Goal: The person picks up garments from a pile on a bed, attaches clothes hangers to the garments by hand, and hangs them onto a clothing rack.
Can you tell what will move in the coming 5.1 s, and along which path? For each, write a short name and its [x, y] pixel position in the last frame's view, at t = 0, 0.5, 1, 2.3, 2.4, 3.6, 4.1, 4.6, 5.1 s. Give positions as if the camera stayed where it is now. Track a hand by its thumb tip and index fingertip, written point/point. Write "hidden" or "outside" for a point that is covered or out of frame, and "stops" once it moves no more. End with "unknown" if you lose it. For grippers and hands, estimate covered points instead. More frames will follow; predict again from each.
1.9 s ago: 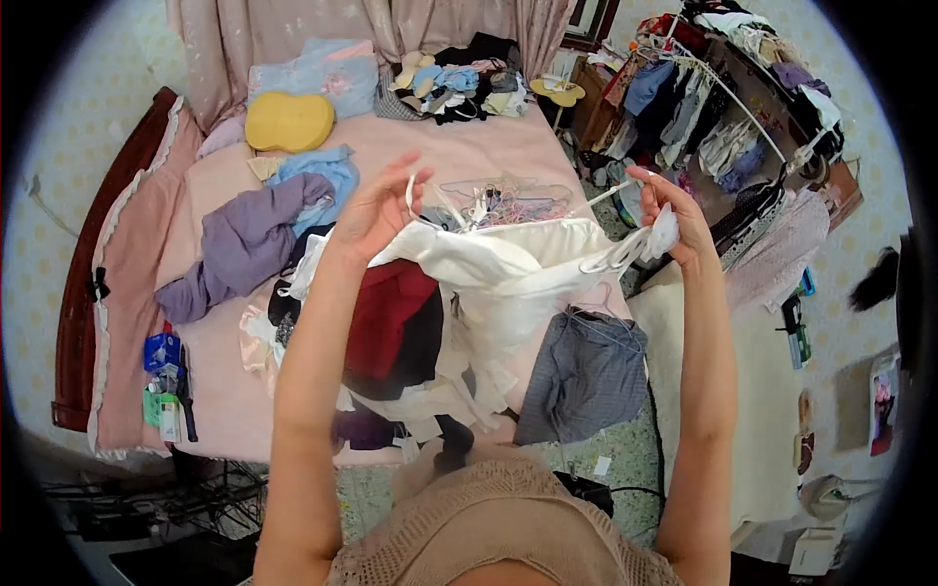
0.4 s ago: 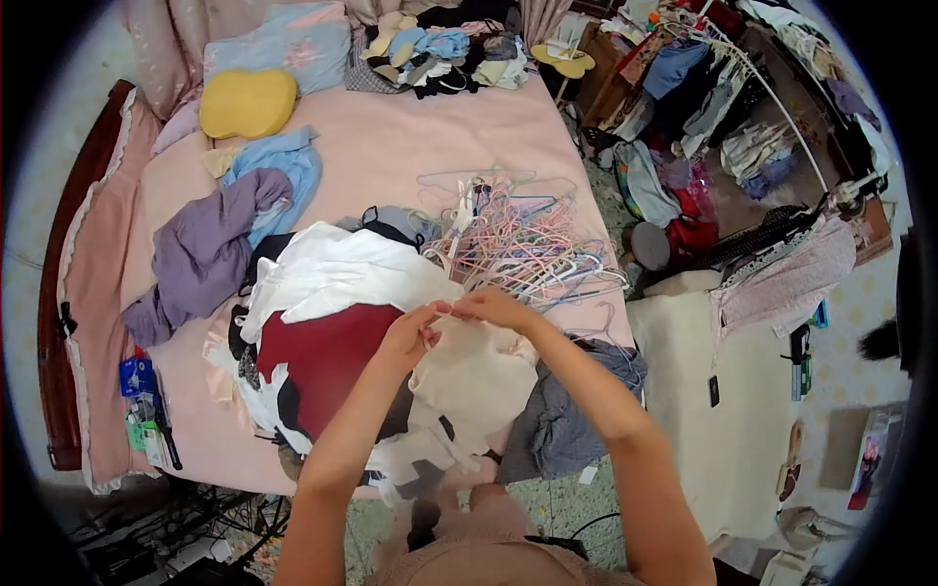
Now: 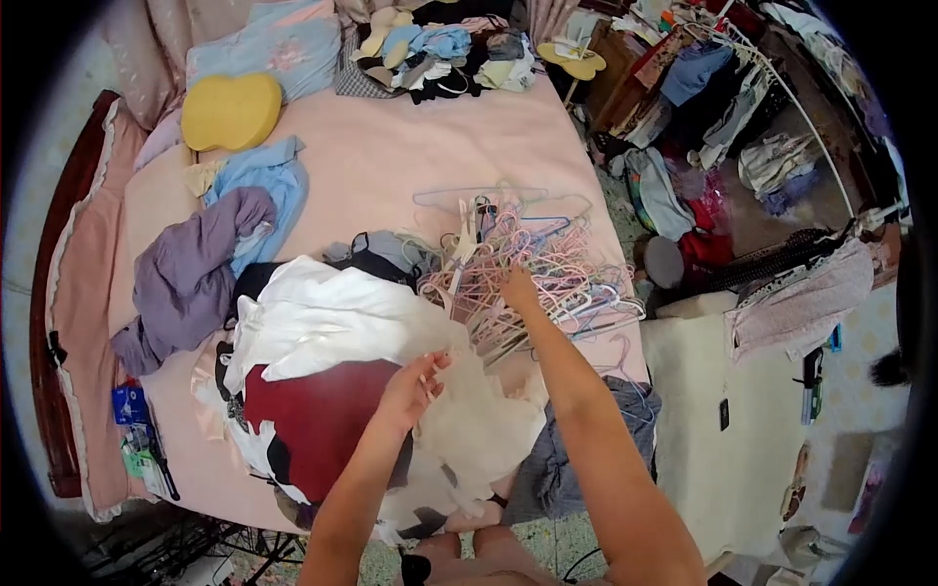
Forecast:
white satin camisole: [476, 418] [477, 406] [487, 427] outside outside outside outside [475, 585] outside
light green hanger: hidden [505, 263] [487, 304] [456, 551] [463, 558] [545, 566] outside [514, 499] [524, 517]
left hand: [428, 357]/[440, 356] [436, 352]/[446, 351] [461, 329]/[471, 317] [522, 555]/[559, 497] [523, 567]/[554, 516] [401, 544]/[411, 499] [377, 568]/[412, 559] [211, 457]/[273, 459] [211, 467]/[275, 464]
right hand: [500, 279]/[512, 268] [523, 239]/[528, 245] [488, 387]/[489, 381] [540, 536]/[549, 537] [561, 553]/[557, 554] [637, 572]/[642, 574] [680, 570]/[625, 576] [680, 540]/[685, 487] [643, 562]/[635, 524]

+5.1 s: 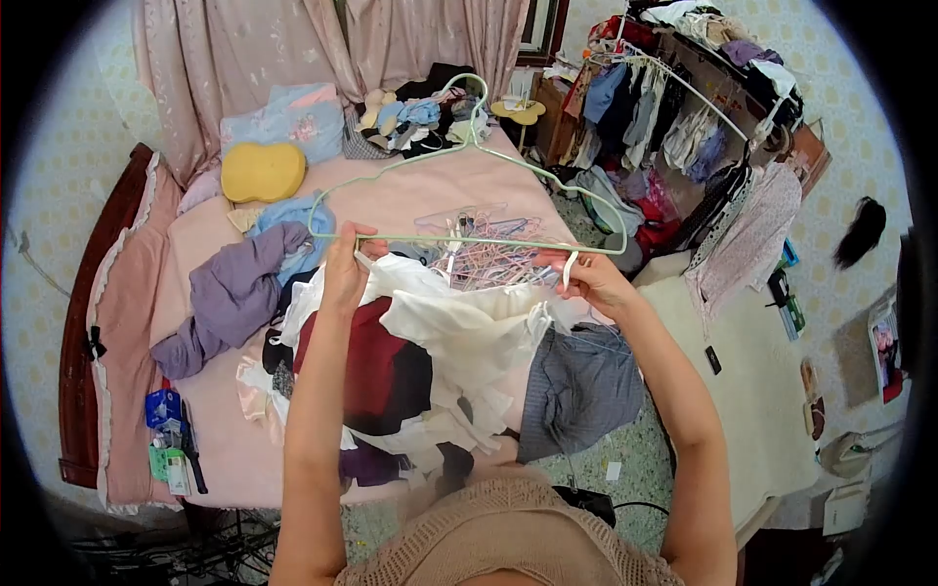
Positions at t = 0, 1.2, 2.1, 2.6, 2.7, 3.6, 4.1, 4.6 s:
white satin camisole: [472, 325] [478, 303] [595, 424] [590, 422] [568, 423] [560, 421] [583, 404] [679, 414]
light green hanger: [469, 195] [496, 125] [691, 245] [636, 323] [611, 329] [583, 337] [606, 329] [713, 357]
gray checked garment: [580, 388] [580, 388] [580, 388] [580, 388] [580, 388] [601, 323] [637, 317] [755, 360]
pink hanger: hidden [589, 324] [589, 324] [589, 324] [589, 324] [587, 323] [613, 321] [727, 347]
blue hanger: [586, 337] [586, 337] [586, 337] [586, 337] [586, 337] [586, 339] [610, 323] [719, 359]
left hand: [343, 224]/[371, 232] [452, 289]/[450, 268] [570, 474]/[564, 468] [571, 484]/[556, 483] [558, 476]/[544, 478] [567, 331]/[568, 319] [611, 312]/[605, 307] [737, 320]/[730, 320]
right hand: [561, 262]/[547, 247] [625, 139]/[619, 143] [772, 287]/[763, 285] [683, 325]/[679, 326] [652, 332]/[650, 333] [607, 333]/[609, 322] [629, 332]/[632, 329] [735, 363]/[735, 364]

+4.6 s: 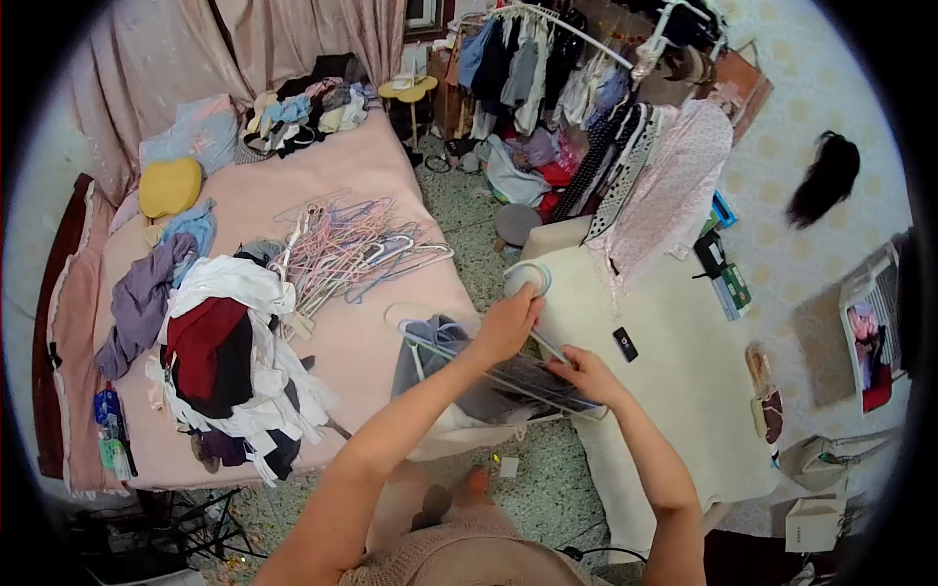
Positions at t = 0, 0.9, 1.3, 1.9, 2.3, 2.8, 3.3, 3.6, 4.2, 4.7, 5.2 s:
white satin camisole: [462, 429] [573, 245] [545, 169] [547, 98] [547, 73] [536, 65] [528, 73] [527, 60] hidden hidden hidden
light green hanger: [501, 359] [605, 208] [571, 125] [561, 75] [566, 51] [575, 56] [560, 66] [557, 52] [573, 47] [551, 36] [536, 30]
gray checked garment: [484, 381] [609, 253] [583, 155] [579, 108] [561, 78] [560, 84] [547, 82] [542, 66] [532, 63] [526, 56] [522, 50]
pink hanger: [535, 344] [622, 204] [592, 116] [583, 65] [588, 52] [593, 73] [576, 69] [576, 57] [572, 59] [550, 47] [533, 40]
blue hanger: [498, 363] [615, 197] [586, 118] [575, 69] [577, 49] [579, 59] [566, 63] [563, 48] [565, 41] [545, 34] hidden
left hand: [542, 305]/[532, 304] [623, 115]/[626, 127] [600, 67]/[602, 75] [585, 27]/[588, 35] [593, 30]/[593, 36] [599, 44]/[598, 48] [599, 46]/[594, 50] [576, 33]/[573, 30] [566, 58]/[574, 56] [552, 50]/[554, 43] [531, 39]/[536, 37]
right hand: [552, 367]/[559, 367] [615, 202]/[614, 211] [590, 128]/[591, 137] [584, 75]/[579, 79] [580, 62]/[575, 65] [580, 81]/[577, 88] [579, 48]/[586, 51] [595, 44]/[599, 38] [583, 43]/[589, 35] [557, 29]/[566, 23] [542, 21]/[548, 18]

